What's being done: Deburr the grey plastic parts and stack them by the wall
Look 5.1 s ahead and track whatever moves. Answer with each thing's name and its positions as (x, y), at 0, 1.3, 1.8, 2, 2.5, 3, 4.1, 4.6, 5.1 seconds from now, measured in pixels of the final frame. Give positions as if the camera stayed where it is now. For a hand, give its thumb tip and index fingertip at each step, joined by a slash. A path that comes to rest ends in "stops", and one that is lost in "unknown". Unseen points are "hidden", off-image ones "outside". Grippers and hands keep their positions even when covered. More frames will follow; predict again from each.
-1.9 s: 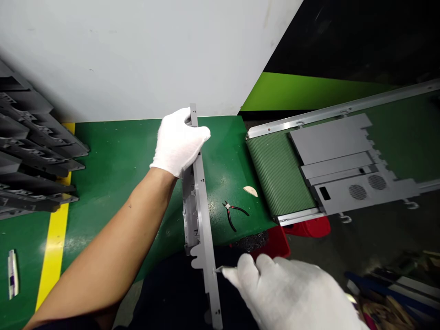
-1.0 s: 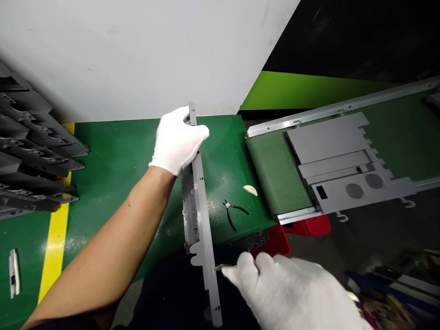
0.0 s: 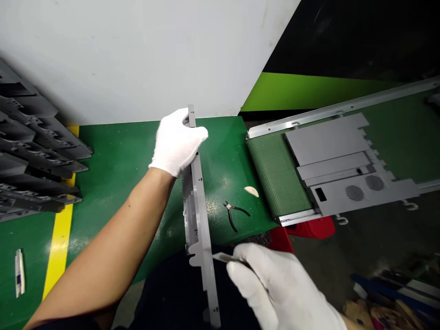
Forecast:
grey plastic panel: (198, 217) (189, 205) (191, 204) (190, 204) (191, 203) (190, 204) (134, 215) (157, 198) (175, 185)
slim utility knife: (230, 259) (201, 139) (203, 138) (202, 138) (201, 141) (198, 159) (244, 249) (239, 224) (241, 228)
left hand: (200, 134)/(192, 133) (192, 99)/(196, 122) (194, 102)/(195, 122) (195, 102)/(196, 122) (195, 103)/(195, 123) (194, 102)/(196, 123) (112, 125)/(121, 129) unknown
right hand: (229, 267)/(244, 280) (204, 136)/(219, 153) (203, 137)/(223, 151) (203, 137)/(224, 151) (202, 141)/(224, 155) (198, 153)/(225, 167) (230, 221)/(236, 231) (227, 198)/(234, 208) (234, 203)/(237, 215)

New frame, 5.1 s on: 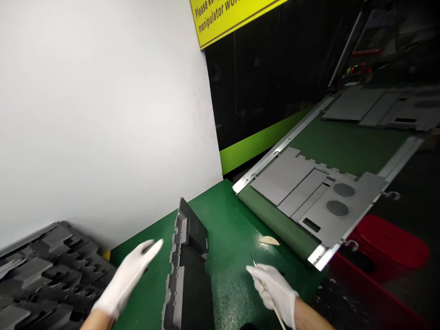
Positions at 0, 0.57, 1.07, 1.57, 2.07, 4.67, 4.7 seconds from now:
grey plastic panel: (187, 270) (168, 260) (185, 318) outside outside outside outside
slim utility knife: (269, 295) (276, 285) outside outside outside outside outside
left hand: (162, 252)/(158, 245) (158, 248)/(151, 238) outside (127, 274)/(117, 261) (165, 257)/(152, 233) (168, 256)/(158, 232) (168, 256)/(158, 231)
right hand: (249, 266)/(259, 280) (261, 259)/(263, 275) (203, 315)/outside outside outside outside outside

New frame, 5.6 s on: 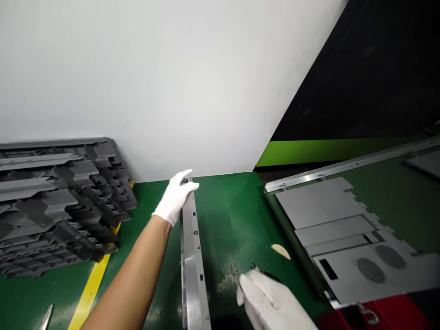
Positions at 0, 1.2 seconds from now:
slim utility knife: (243, 291) (198, 192)
left hand: (199, 185)/(195, 174) (192, 176)/(196, 185)
right hand: (239, 276)/(245, 311) (198, 193)/(214, 199)

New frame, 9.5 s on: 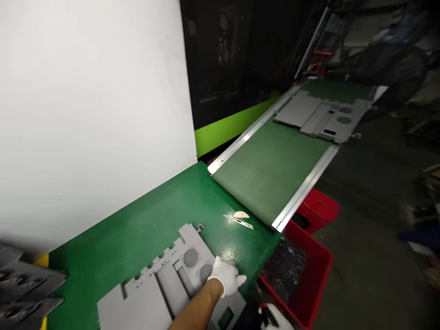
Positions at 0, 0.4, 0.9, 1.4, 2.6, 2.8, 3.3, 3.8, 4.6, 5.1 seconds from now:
grey plastic panel: (168, 291) (186, 293) (199, 286) (197, 281) (191, 284) (192, 284) (194, 284) (201, 277) (201, 277) (193, 276)
red and black cutting pliers: hidden (261, 306) (255, 298) (250, 294) (248, 290) (249, 288) (249, 290) (263, 299) (238, 265) (210, 237)
left hand: (248, 277)/(235, 282) (253, 270)/(239, 279) (250, 269)/(242, 278) (248, 270)/(243, 277) (246, 271)/(241, 275) (243, 269)/(241, 276) (244, 268)/(241, 274) (265, 264)/(264, 265) (212, 223)/(206, 228) (206, 224)/(205, 230)

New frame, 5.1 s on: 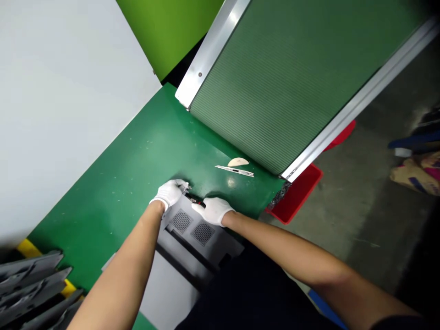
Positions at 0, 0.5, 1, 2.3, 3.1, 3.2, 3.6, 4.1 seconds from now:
red and black cutting pliers: (195, 199) (194, 198) (194, 198) (193, 196) (193, 196) (192, 196) (191, 195) (224, 201)
left hand: (188, 185)/(189, 190) (188, 185)/(188, 189) (188, 184)/(187, 190) (188, 187)/(188, 189) (187, 187)/(188, 188) (187, 187)/(189, 188) (187, 187)/(189, 188) (189, 180)/(188, 180)
right hand: (192, 206)/(204, 209) (190, 203)/(202, 208) (190, 202)/(202, 208) (189, 200)/(202, 205) (188, 200)/(201, 204) (188, 200)/(201, 204) (186, 198)/(199, 204) (226, 202)/(228, 216)

